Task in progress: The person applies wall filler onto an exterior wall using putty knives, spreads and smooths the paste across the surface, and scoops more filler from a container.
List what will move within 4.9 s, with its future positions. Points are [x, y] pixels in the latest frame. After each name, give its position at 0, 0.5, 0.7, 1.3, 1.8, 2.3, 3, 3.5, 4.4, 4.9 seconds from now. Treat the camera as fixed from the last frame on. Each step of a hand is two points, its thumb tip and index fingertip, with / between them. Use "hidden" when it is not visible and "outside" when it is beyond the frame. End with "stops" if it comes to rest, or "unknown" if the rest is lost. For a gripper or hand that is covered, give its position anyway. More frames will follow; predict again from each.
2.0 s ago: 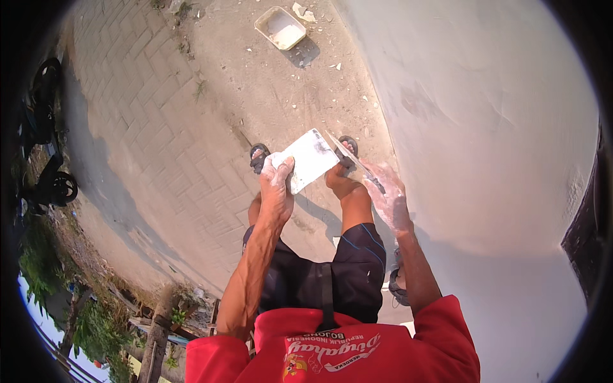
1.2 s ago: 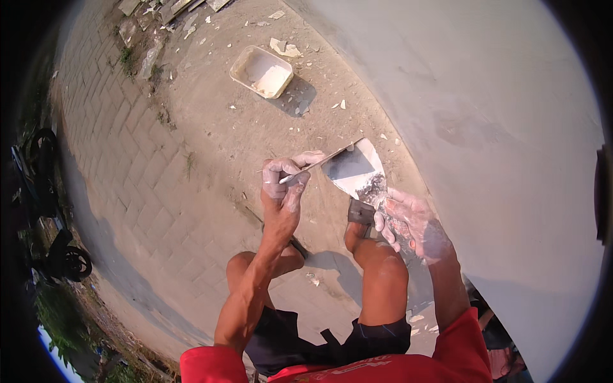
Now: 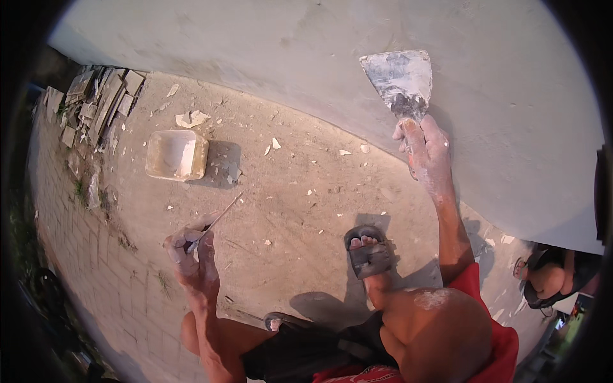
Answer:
flat rectangular metal scraper blade: [218, 218] [205, 266] [215, 251] [222, 237] [221, 239] [211, 254] [215, 242] [218, 235] [219, 246] [218, 240]
putty knife with orange and black handle: [402, 89] [411, 128] [388, 81] [410, 63] [460, 68] [400, 98] [412, 112] [468, 36] [422, 118] [397, 84]
left hand: [206, 234]/[198, 233] [190, 289]/[185, 290] [198, 270]/[190, 275] [206, 255]/[200, 259] [205, 258]/[199, 258] [197, 272]/[191, 272] [201, 260]/[195, 261] [205, 251]/[197, 251] [204, 263]/[198, 261] [205, 256]/[199, 253]
right hand: [407, 119]/[403, 132] [410, 155]/[409, 166] [392, 112]/[390, 128] [429, 98]/[434, 105] [452, 111]/[448, 120] [397, 126]/[402, 140] [407, 141]/[406, 149] [501, 74]/[506, 89] [420, 150]/[421, 158] [386, 111]/[392, 123]

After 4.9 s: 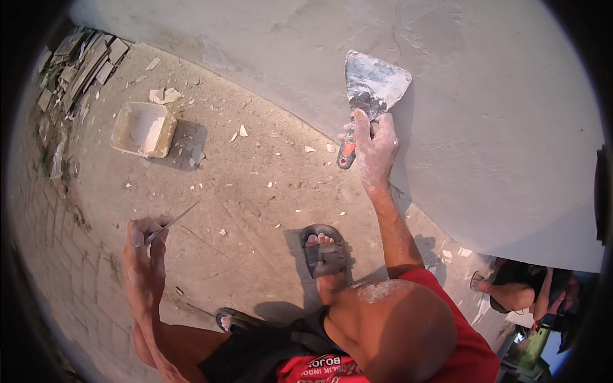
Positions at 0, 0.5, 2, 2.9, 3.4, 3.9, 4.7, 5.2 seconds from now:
flat rectangular metal scraper blade: [175, 220] [187, 217] [177, 212] [205, 204] [207, 208] [208, 209] [202, 214] [198, 214]
putty knife with orange and black handle: [374, 89] [369, 72] [358, 128] [295, 184] [336, 130] [418, 133] [396, 105] [386, 135]
left hand: [160, 236]/[155, 231] [174, 228]/[168, 221] [160, 223]/[157, 217] [190, 199]/[182, 199] [194, 211]/[181, 206] [194, 212]/[182, 209] [188, 218]/[178, 216] [183, 218]/[173, 216]
right hand: [358, 112]/[362, 125] [380, 111]/[393, 108] [355, 151]/[363, 161] [323, 202]/[322, 188] [353, 162]/[359, 149] [419, 162]/[421, 159] [382, 145]/[387, 144] [381, 161]/[387, 167]

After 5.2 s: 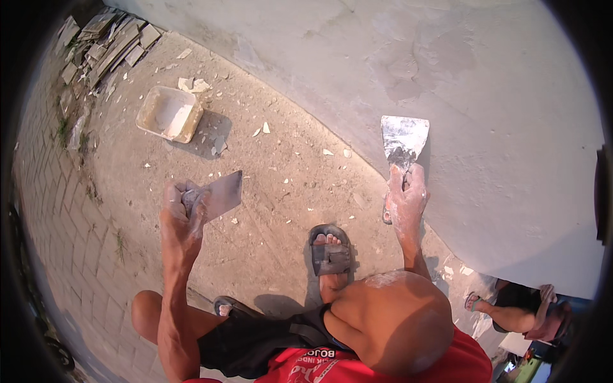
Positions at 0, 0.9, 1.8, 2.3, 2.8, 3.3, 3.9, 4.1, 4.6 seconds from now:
flat rectangular metal scraper blade: [219, 195] [224, 198] [218, 192] [178, 195] [136, 197] [116, 146] [138, 132] [146, 127] [164, 118]
putty knife with orange and black handle: [403, 144] [407, 132] [387, 149] [201, 156] [201, 133] [205, 78] [201, 86] [199, 86] [226, 99]
plastic tub of filler: [170, 114] [170, 114] [170, 114] [170, 114] [170, 114] [170, 114] [164, 118] [164, 124] [177, 127]
left hand: [204, 196]/[195, 194] [210, 200]/[200, 194] [205, 196]/[195, 192] [156, 190]/[161, 187] [125, 202]/[126, 201] [114, 148]/[113, 146] [174, 127]/[174, 125] [165, 127]/[166, 125] [160, 113]/[162, 115]
right hand: [397, 167]/[402, 174] [405, 165]/[410, 169] [380, 173]/[384, 181] [217, 181]/[227, 144] [219, 148]/[226, 164] [208, 107]/[216, 103] [195, 116]/[205, 104] [195, 115]/[204, 105] [217, 129]/[228, 126]

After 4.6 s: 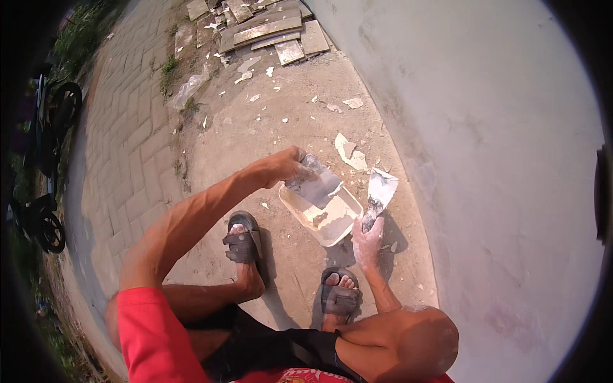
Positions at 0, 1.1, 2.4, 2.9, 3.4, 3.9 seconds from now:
flat rectangular metal scraper blade: [316, 184] [349, 77] [366, 84] [414, 159] [365, 92] [361, 105]
putty knife with orange and black handle: [379, 193] [401, 262] [421, 277] [420, 272] [423, 278] [424, 276]
left hand: [315, 179]/[314, 176] [350, 81]/[348, 74] [365, 95]/[370, 86] [407, 180]/[416, 148] [365, 101]/[367, 89] [367, 116]/[367, 111]
right hand: [357, 221]/[366, 220] [378, 284]/[381, 283] [397, 299]/[400, 298] [396, 296]/[400, 296] [400, 300]/[402, 299] [402, 301]/[405, 299]

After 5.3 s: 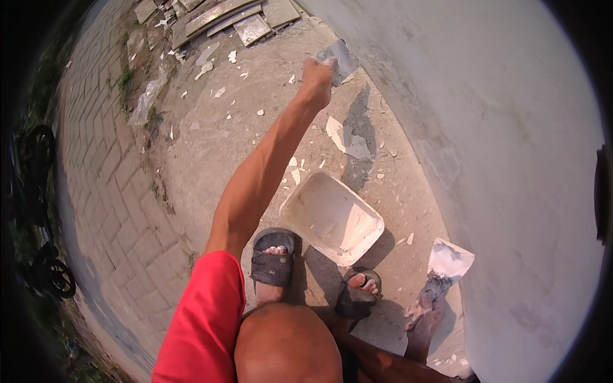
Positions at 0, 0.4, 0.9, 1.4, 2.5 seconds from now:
flat rectangular metal scraper blade: [338, 61] [342, 64] [354, 63] [387, 93] [324, 222]
putty knife with orange and black handle: [447, 264] [445, 267] [444, 266] [446, 266] [429, 252]
left hand: [340, 58]/[341, 61] [342, 55]/[341, 58] [361, 56]/[362, 59] [391, 106]/[391, 94] [313, 226]/[321, 217]
right hand: [426, 293]/[428, 292] [425, 295]/[426, 294] [424, 296]/[426, 293] [423, 294]/[425, 291] [417, 284]/[415, 282]

